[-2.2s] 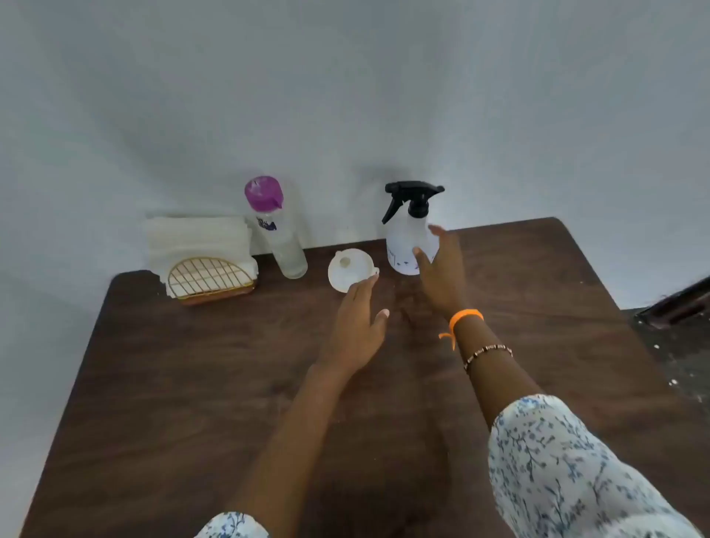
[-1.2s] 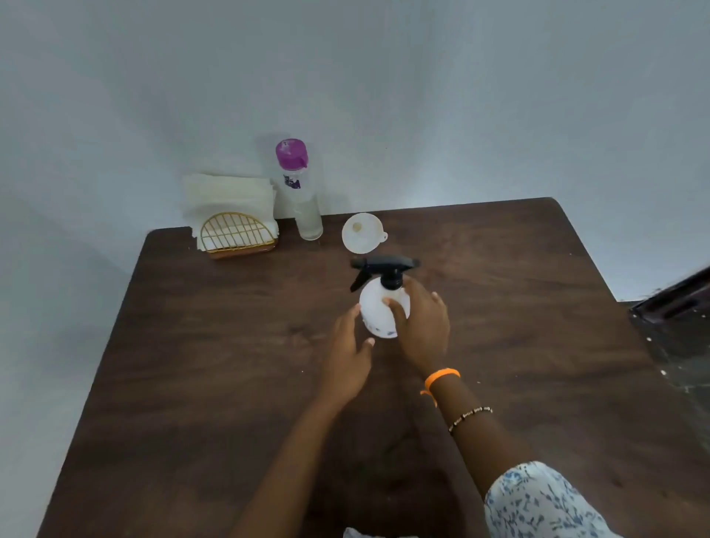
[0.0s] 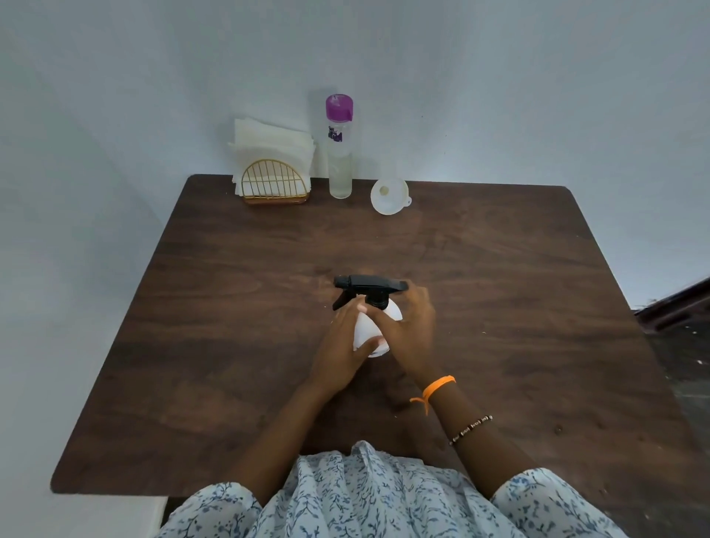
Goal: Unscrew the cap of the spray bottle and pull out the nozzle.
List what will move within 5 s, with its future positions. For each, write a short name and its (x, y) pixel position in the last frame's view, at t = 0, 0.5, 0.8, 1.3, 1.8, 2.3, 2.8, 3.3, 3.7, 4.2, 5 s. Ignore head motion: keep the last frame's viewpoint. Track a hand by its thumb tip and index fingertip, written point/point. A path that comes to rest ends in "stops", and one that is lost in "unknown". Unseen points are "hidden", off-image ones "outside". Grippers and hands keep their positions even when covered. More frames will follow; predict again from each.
black spray nozzle with tube: (372, 288) (374, 293) (379, 295) (380, 295) (385, 296) (387, 295) (415, 279) (485, 204) (512, 179) (446, 279) (422, 297)
right hand: (359, 303)/(377, 287) (370, 304)/(374, 281) (369, 309)/(373, 286) (376, 314)/(384, 277) (386, 307)/(387, 276) (379, 305)/(383, 278) (396, 287)/(402, 262) (444, 213)/(441, 204) (473, 188)/(472, 189) (433, 299)/(430, 291) (419, 318)/(432, 316)

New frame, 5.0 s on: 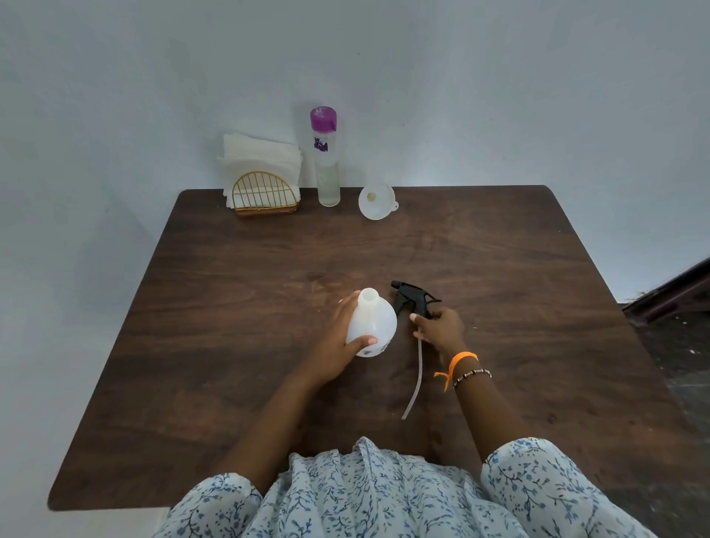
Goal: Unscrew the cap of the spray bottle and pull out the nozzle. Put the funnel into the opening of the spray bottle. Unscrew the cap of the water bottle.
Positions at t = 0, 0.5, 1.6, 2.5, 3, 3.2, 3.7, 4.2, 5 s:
white spray bottle body: (372, 325) (372, 325) (368, 326) (368, 324) (369, 325) (369, 327) (368, 326) (355, 308) (355, 308)
white plastic funnel: (377, 202) (377, 202) (377, 202) (398, 248) (383, 268) (375, 276) (371, 279) (379, 281) (379, 281)
left hand: (377, 336)/(361, 294) (378, 338)/(363, 296) (358, 242)/(366, 231) (363, 301)/(367, 286) (378, 301)/(377, 284) (377, 302)/(374, 281) (356, 298)/(355, 281) (325, 219)/(327, 208) (316, 191)/(315, 179)
right hand: (410, 317)/(424, 315) (414, 311)/(429, 303) (385, 207)/(388, 195) (408, 235)/(403, 229) (396, 250)/(388, 246) (388, 254)/(383, 250) (385, 246)/(387, 251) (361, 202)/(360, 201) (321, 166)/(334, 151)

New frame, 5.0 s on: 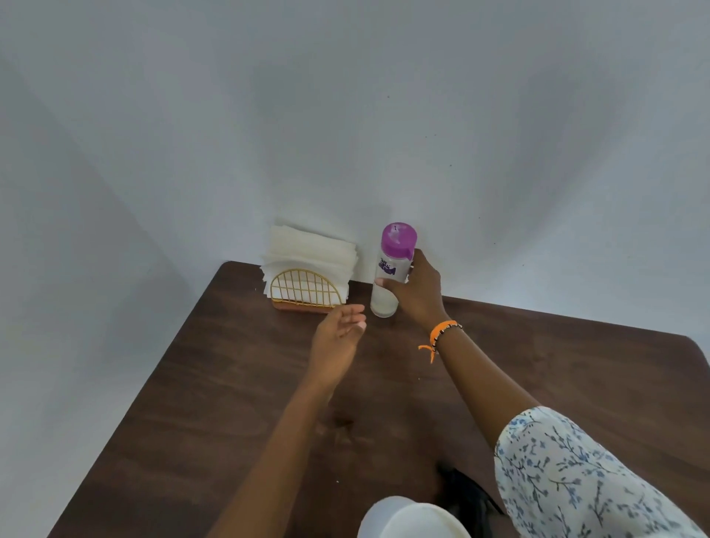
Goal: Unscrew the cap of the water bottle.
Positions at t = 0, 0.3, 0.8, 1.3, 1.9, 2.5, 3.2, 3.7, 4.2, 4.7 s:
clear water bottle: (389, 282) (390, 283) (375, 298) (464, 263) hidden outside (641, 220) (628, 211) (622, 225) (598, 240)
purple bottle cap: (398, 240) (402, 215) (434, 85) hidden hidden hidden hidden hidden hidden hidden
left hand: (364, 322)/(365, 305) (388, 334)/(366, 295) (411, 381)/(358, 325) (519, 468)/(413, 341) unknown
right hand: (376, 281)/(397, 262) (370, 274)/(398, 249) (344, 178)/(463, 49) unknown

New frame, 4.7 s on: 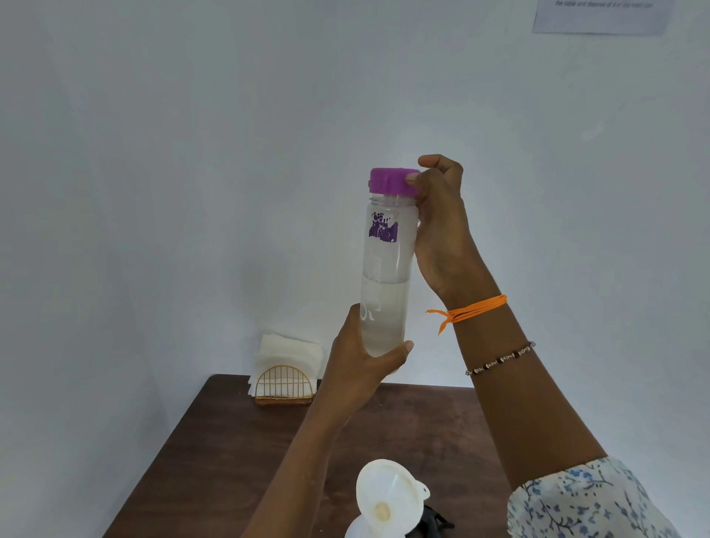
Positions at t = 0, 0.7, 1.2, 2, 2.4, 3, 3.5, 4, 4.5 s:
clear water bottle: (387, 276) (383, 273) (381, 276) (384, 277) (381, 278) (383, 284) (390, 317) (386, 337) (383, 342)
purple bottle cap: (394, 182) (389, 179) (388, 182) (405, 177) (424, 189) (439, 304) (467, 504) outside outside
left hand: (414, 337)/(377, 301) (409, 332)/(374, 297) (406, 335)/(370, 300) (407, 331)/(371, 298) (404, 334)/(368, 303) (406, 340)/(371, 307) (405, 378)/(378, 352) (407, 398)/(379, 378) (407, 406)/(378, 381)
right hand: (405, 172)/(419, 159) (406, 169)/(417, 158) (400, 169)/(398, 161) (390, 177)/(404, 171) (414, 180)/(430, 154) (446, 291)/(444, 297) (455, 495)/(476, 476) outside (425, 427)/(436, 409)

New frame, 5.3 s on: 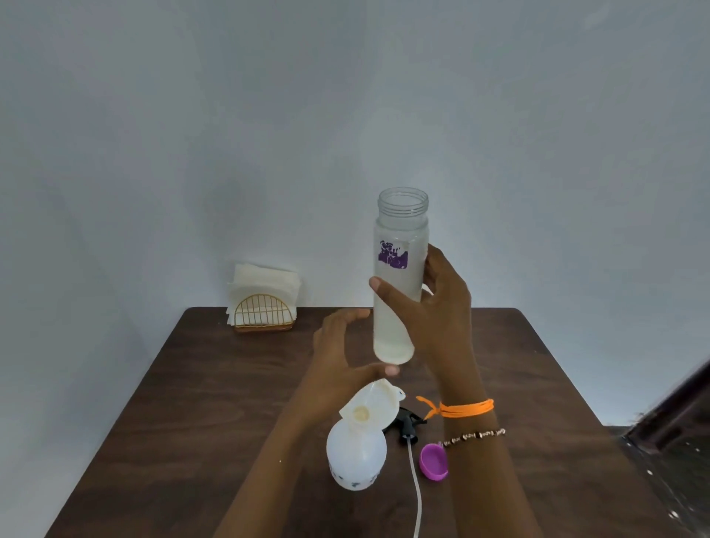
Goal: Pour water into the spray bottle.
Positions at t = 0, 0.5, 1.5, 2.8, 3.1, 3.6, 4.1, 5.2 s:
clear water bottle: (398, 277) (422, 348) (437, 411) (441, 413) (441, 413) (443, 411) (445, 410) (452, 407)
left hand: (400, 370)/(372, 309) (395, 437)/(352, 358) (388, 426)/(353, 367) stops
right hand: (372, 279)/(397, 248) (399, 355)/(411, 315) (408, 424)/(416, 377) (406, 423)/(415, 376) (405, 422)/(415, 375) (407, 418)/(415, 376) (407, 418)/(415, 375) (411, 413)/(416, 372)

